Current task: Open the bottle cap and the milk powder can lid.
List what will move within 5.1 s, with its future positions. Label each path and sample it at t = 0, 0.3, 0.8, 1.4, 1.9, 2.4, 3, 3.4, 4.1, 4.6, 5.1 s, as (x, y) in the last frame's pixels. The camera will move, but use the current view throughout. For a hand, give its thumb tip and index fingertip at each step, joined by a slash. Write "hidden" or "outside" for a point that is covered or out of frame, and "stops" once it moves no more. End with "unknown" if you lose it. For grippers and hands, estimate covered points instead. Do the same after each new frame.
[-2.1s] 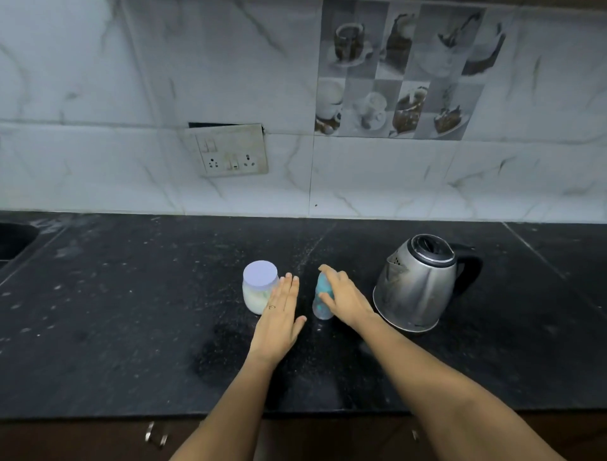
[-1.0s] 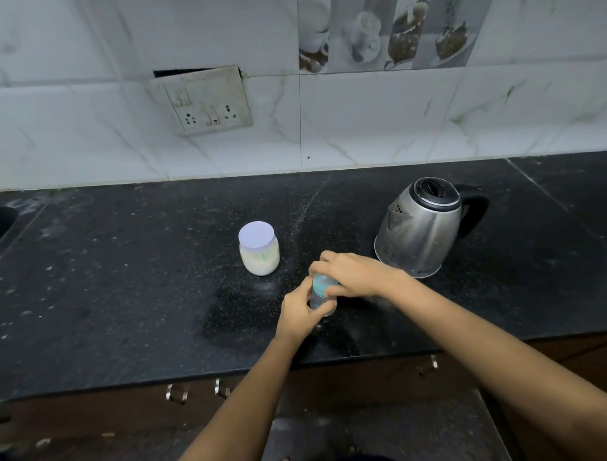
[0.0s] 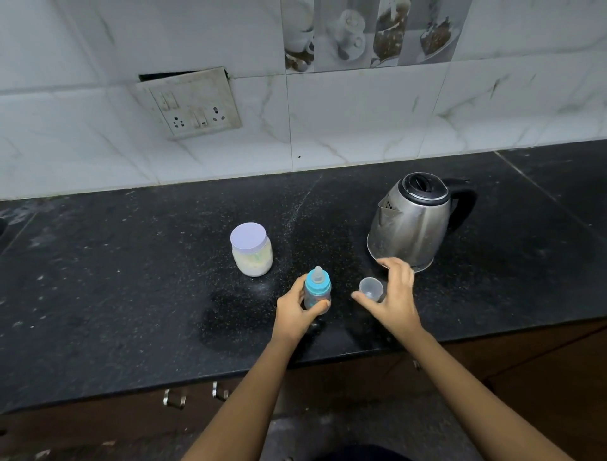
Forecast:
blue nipple ring: (318, 280) (318, 279) (318, 281) (331, 255) (377, 279) (369, 286) stops
milk powder jar: (252, 257) (252, 257) (252, 257) (252, 257) (252, 257) (252, 257) (245, 267) (226, 317) (232, 317) (230, 316) (232, 308)
lavender jar lid: (248, 236) (248, 236) (248, 236) (248, 236) (248, 236) (248, 236) (239, 243) (224, 295) (223, 300) (224, 303) (252, 256)
left hand: (326, 304)/(315, 273) (326, 305)/(316, 273) (326, 307)/(317, 279) (326, 307)/(318, 281) (325, 310)/(316, 284) (324, 312)/(301, 277) (244, 301)/(209, 277) (253, 318)/(215, 278) (251, 323)/(231, 292) (251, 322)/(231, 292) (246, 319)/(221, 278)
right hand: (353, 294)/(375, 261) (301, 296)/(317, 272) (320, 301)/(315, 263) (329, 273)/(335, 242) (381, 293)/(364, 270) (361, 289)/(350, 261) (231, 259)/(239, 224) (208, 313)/(227, 277) (221, 317)/(215, 290) (234, 314)/(213, 289) (248, 271)/(262, 243)

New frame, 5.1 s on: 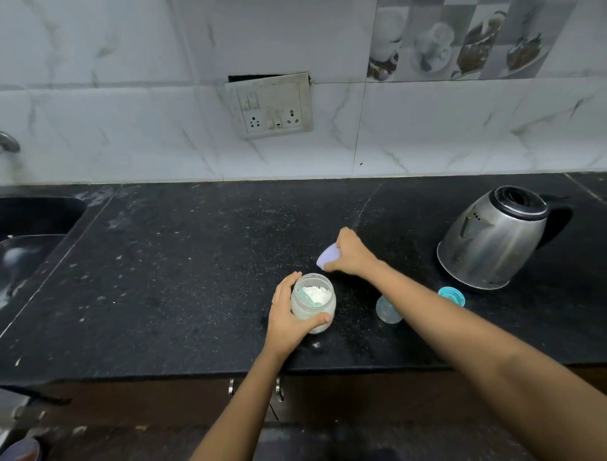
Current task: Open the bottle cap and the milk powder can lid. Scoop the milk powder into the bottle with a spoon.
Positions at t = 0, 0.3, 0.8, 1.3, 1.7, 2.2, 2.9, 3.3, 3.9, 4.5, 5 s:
baby bottle body: (389, 309) (389, 309) (389, 309) (389, 309) (389, 309) (389, 309) (389, 309) (389, 309) (389, 309) (399, 300) (396, 300)
lavender jar lid: (329, 256) (326, 269) stops
light blue measuring scoop: (304, 298) (304, 298) (300, 290) (317, 290) (313, 290) (307, 291) (327, 286) (393, 254) (410, 282) (408, 283) (395, 290)
left hand: (331, 316)/(303, 274) (329, 314)/(308, 278) (329, 315)/(307, 278) (329, 314)/(308, 278) (328, 314)/(308, 278) (328, 314)/(307, 278) (331, 316)/(308, 277) (374, 286)/(338, 238) (413, 316)/(380, 277) (410, 306)/(398, 280) (411, 307)/(402, 282)
right hand: (324, 270)/(338, 244) (322, 270)/(334, 254) (298, 290)/(301, 286) (325, 274)/(319, 268) (304, 291)/(299, 293) (306, 281)/(302, 282) (343, 276)/(341, 277) (426, 245)/(422, 243) (440, 273)/(438, 270) (433, 271)/(430, 271) (413, 291)/(406, 287)

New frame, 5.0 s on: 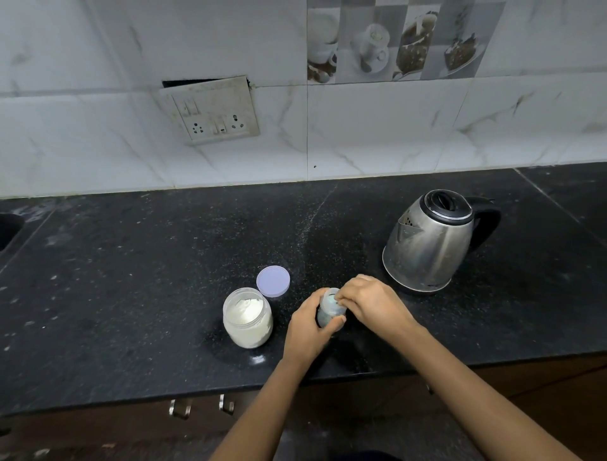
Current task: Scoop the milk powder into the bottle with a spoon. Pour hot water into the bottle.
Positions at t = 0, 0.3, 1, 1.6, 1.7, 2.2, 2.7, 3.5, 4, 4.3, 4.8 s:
baby bottle body: (329, 311) (331, 311) (332, 309) (334, 306) (334, 306) (333, 310) (333, 307) (334, 285) (337, 284) stops
light blue measuring scoop: (334, 298) (336, 298) (340, 290) (246, 306) (255, 311) stops
steel electric kettle: (432, 240) (432, 240) (432, 240) (432, 240) (432, 240) (432, 240) (431, 242) (414, 245) (408, 245) (409, 241) (414, 230)
left hand: (344, 317)/(336, 292) (343, 317)/(336, 291) (343, 319)/(333, 292) (321, 335)/(310, 321) (317, 338)/(308, 326) (340, 326)/(320, 291) (349, 317)/(336, 293) (349, 298)/(334, 272) (353, 296)/(336, 270) stops
right hand: (343, 301)/(338, 297) (344, 295)/(339, 295) (358, 280)/(351, 279) (260, 290)/(259, 289) (255, 301)/(254, 303) (403, 223)/(400, 221) (487, 191)/(475, 211) (425, 194)/(436, 205) (393, 206)/(414, 208) (387, 204)/(416, 203) (389, 199)/(424, 189)

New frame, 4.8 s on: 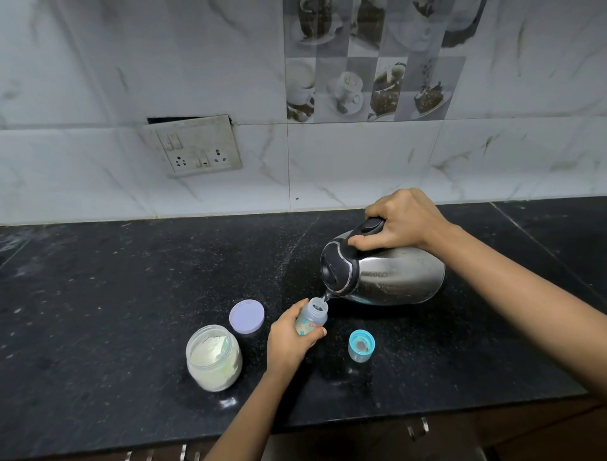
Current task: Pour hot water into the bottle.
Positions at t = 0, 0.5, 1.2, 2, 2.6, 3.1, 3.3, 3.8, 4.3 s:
baby bottle body: (311, 317) (310, 319) (309, 318) (309, 320) (307, 322) (305, 325) (305, 326) stops
steel electric kettle: (382, 267) (389, 251) (395, 236) (385, 255) (373, 275) (375, 279) (379, 283) (402, 286) (410, 284)
left hand: (325, 332)/(309, 302) (324, 333)/(309, 305) (323, 331)/(311, 303) (324, 333)/(310, 306) (321, 335)/(309, 309) (320, 336)/(307, 312) (319, 338)/(306, 312) (319, 338)/(306, 313) (317, 346)/(292, 323)
right hand: (352, 237)/(389, 227) (357, 221)/(392, 207) (360, 205)/(401, 186) (346, 228)/(386, 208) (335, 251)/(374, 231) (358, 236)/(384, 237) (381, 235)/(393, 241) (446, 231)/(447, 254) (445, 287)/(458, 280)

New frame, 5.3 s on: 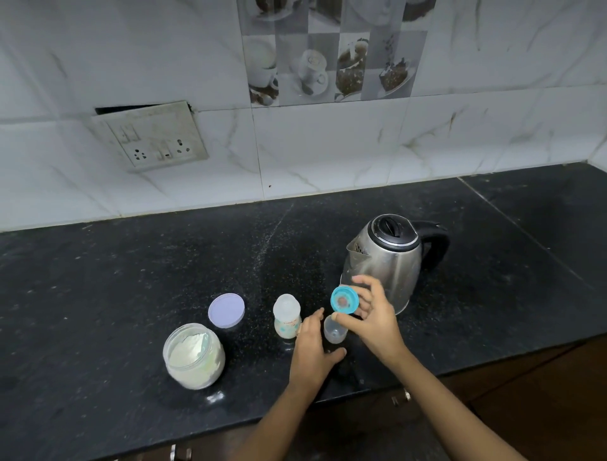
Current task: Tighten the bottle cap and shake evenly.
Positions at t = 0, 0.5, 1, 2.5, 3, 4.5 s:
blue nipple ring: (344, 299) (292, 292) (285, 309) (287, 304) (287, 305) (292, 305)
left hand: (345, 349)/(324, 309) (306, 333)/(277, 298) (295, 330)/(286, 309) (294, 333)/(286, 307) (292, 329)/(286, 306) (293, 336)/(282, 306)
right hand: (334, 318)/(349, 284) (302, 306)/(281, 285) (297, 310)/(276, 314) (280, 317)/(302, 312) (272, 317)/(280, 297) (328, 349)/(313, 317)

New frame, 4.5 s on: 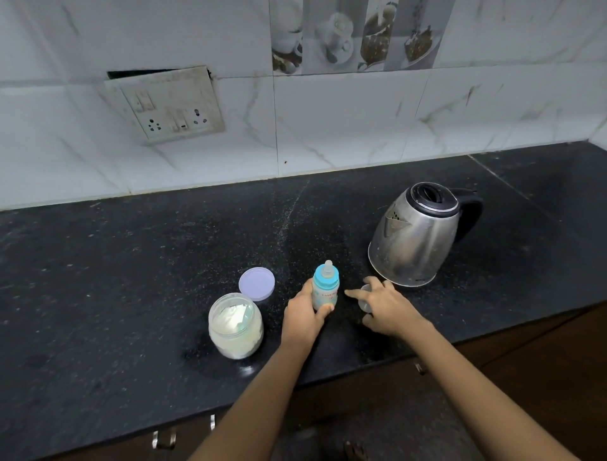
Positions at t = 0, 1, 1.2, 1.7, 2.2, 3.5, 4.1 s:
baby bottle body: (324, 297) (321, 297) (318, 297) (321, 300) (331, 292) (339, 272) (346, 272)
clear bottle cap: (366, 298) (326, 271) (324, 271) (327, 271) (330, 263) (328, 239) (332, 234)
blue nipple ring: (326, 276) (326, 280) (324, 279) (325, 279) (330, 273) (330, 247) (335, 242)
left hand: (329, 306)/(316, 277) (328, 305)/(318, 279) (328, 297)/(319, 281) (331, 302)/(320, 283) (320, 314)/(296, 290) (312, 309)/(297, 289) (312, 308)/(296, 289)
right hand: (365, 317)/(346, 287) (326, 282)/(319, 254) (321, 282)/(322, 257) (318, 283)/(326, 258) (319, 290)/(329, 244) (341, 242)/(311, 249) (346, 234)/(316, 237)

